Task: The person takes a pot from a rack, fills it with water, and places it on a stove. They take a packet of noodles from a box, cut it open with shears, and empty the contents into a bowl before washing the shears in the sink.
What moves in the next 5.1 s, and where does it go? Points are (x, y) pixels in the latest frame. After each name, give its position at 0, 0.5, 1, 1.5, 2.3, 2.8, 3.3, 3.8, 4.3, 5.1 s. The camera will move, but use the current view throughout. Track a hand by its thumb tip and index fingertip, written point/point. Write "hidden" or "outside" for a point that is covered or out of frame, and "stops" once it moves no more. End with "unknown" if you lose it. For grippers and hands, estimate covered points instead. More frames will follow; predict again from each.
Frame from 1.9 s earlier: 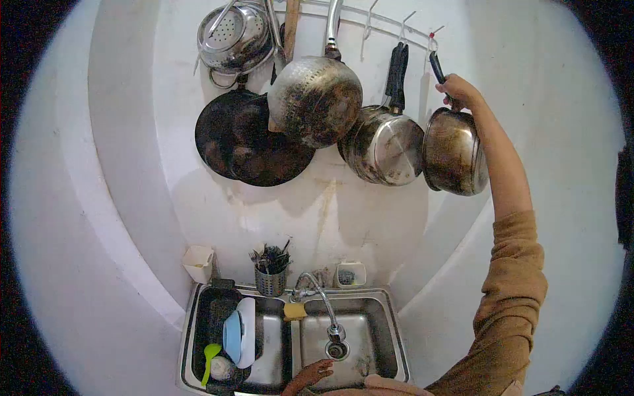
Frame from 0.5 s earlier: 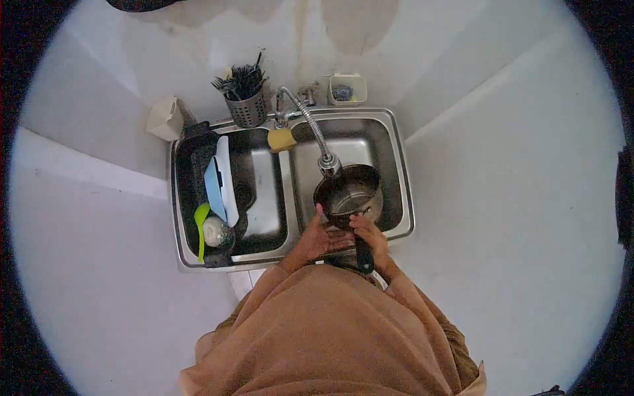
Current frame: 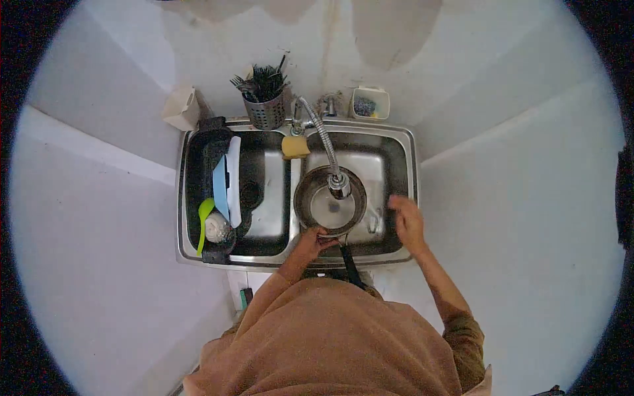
steel saucepan with black handle: (330, 201) (339, 204) (341, 210) (350, 210) (342, 218) stops
left hand: (324, 228)/(329, 225) (333, 235)/(335, 231) (334, 237)/(337, 238) (343, 236)/(346, 236) (322, 233)/(317, 223) (318, 238)/(315, 223) (319, 240)/(316, 227) (320, 244)/(314, 227) (319, 242)/(314, 227) (318, 238)/(314, 223)
right hand: (395, 209)/(393, 204) (324, 138)/(324, 124) (380, 224)/(382, 225) (365, 267)/(365, 271) (350, 279)/(357, 270) stops

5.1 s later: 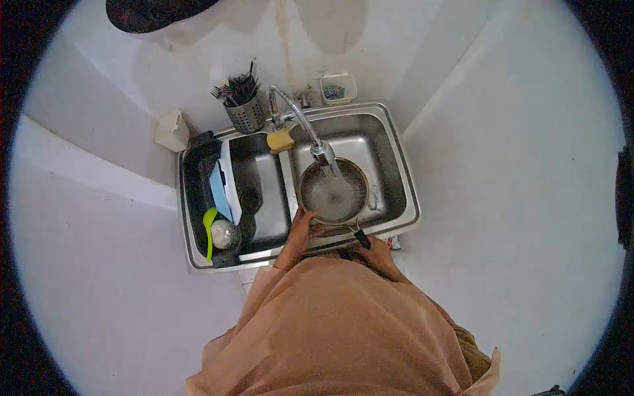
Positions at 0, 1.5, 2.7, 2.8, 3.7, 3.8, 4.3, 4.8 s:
chrome faucet lever: hidden hidden hidden hidden (298, 134) (302, 130) (297, 117) (294, 113)
left hand: (316, 211)/(310, 201) (317, 213)/(312, 204) (317, 212)/(312, 203) (316, 210)/(311, 201) (301, 128)/(302, 133) (300, 127)/(301, 131) (295, 124)/(300, 119) (297, 124)/(299, 115)

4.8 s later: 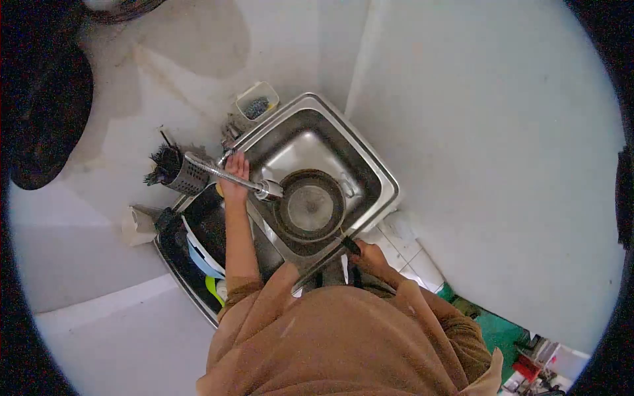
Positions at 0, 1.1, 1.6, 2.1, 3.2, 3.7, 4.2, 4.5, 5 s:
steel saucepan with black handle: (309, 206) (463, 355) (460, 392) outside outside outside stops
left hand: (234, 166)/(232, 154) (467, 313)/(470, 299) (511, 347)/(510, 346) (506, 370)/(506, 368) (533, 378)/(532, 377) (521, 391)/(520, 391) (517, 394)/(515, 394) stops
right hand: (350, 255)/(352, 243) (429, 387)/(430, 387) outside outside outside outside stops

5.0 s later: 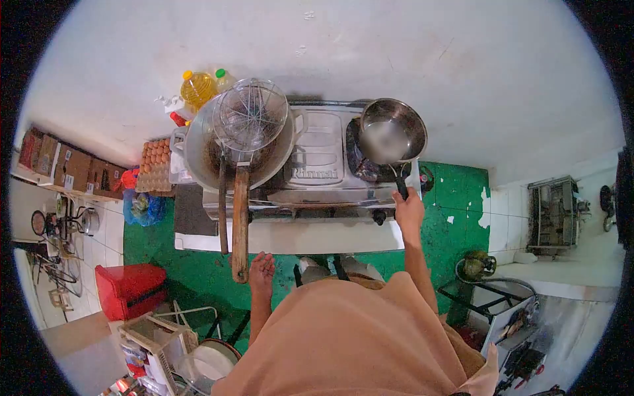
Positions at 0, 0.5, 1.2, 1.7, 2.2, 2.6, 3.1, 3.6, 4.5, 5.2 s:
left hand: (262, 260)/(262, 253) (260, 260)/(264, 254) (267, 271)/(268, 264) (265, 278)/(267, 270) (272, 284)/(273, 276) (268, 291)/(267, 284) (272, 292)/(270, 284) (267, 292)/(265, 283) (271, 312)/(267, 307) (131, 293)/(132, 289)
right hand: (394, 192)/(405, 192) (395, 192)/(403, 195) (401, 217)/(401, 225) (380, 223)/(383, 225) (380, 223)/(382, 222) (379, 222)/(384, 221) (380, 223)/(383, 223) (381, 222)/(384, 223) (271, 306)/(272, 298) (147, 265)/(150, 259)

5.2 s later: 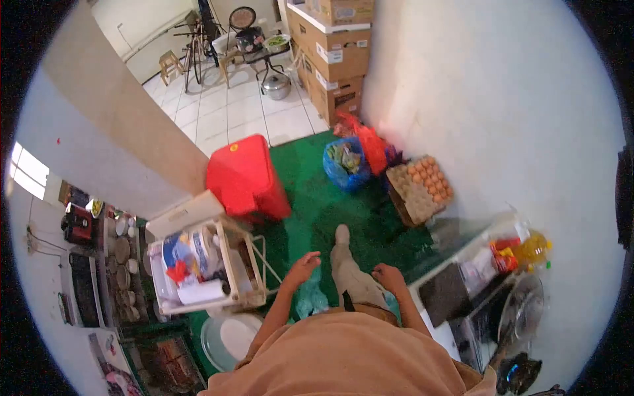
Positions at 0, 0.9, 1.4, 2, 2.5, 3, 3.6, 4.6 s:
instant noodle packet: hidden hidden hidden hidden outside (298, 27) (324, 105) outside
left hand: (318, 263)/(317, 255) (261, 49)/(263, 51) outside outside outside (287, 36)/(303, 34) (321, 101)/(328, 107) outside
right hand: (372, 275)/(376, 271) outside outside outside outside (295, 28)/(295, 29) (257, 96)/(255, 103) (247, 357)/(241, 360)

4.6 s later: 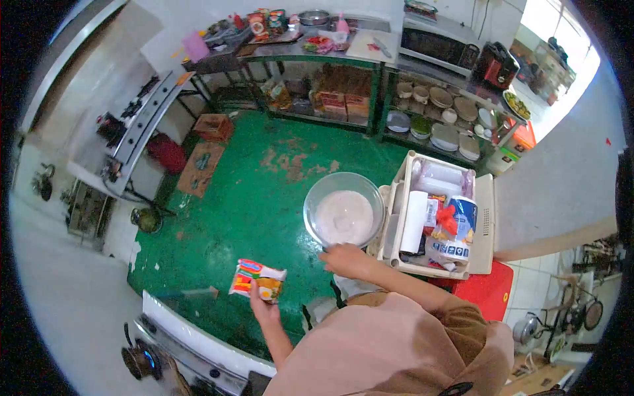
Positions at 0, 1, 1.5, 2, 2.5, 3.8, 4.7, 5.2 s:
instant noodle packet: (258, 281) (273, 91) (300, 64) (339, 61) (349, 50) (321, 26) hidden hidden
clear tray of chilies and shallots: (319, 44) (319, 44) (319, 44) (322, 44) (324, 46) (337, 34) hidden hidden
shallow white bowl: (397, 121) (397, 121) hidden hidden hidden hidden (402, 126) (410, 120)
left hand: (252, 283)/(255, 275) (268, 88)/(273, 92) (283, 53)/(287, 59) (303, 42)/(305, 42) (305, 44)/(305, 46) (327, 29)/(319, 22) (396, 131)/(399, 128) (398, 124)/(401, 121)
right hand: (329, 270)/(328, 259) (288, 94)/(298, 92) (302, 64)/(311, 62) (340, 61)/(348, 61) (351, 48)/(357, 47) (375, 90)/(376, 93) (404, 128)/(411, 131) (407, 132)/(410, 134)

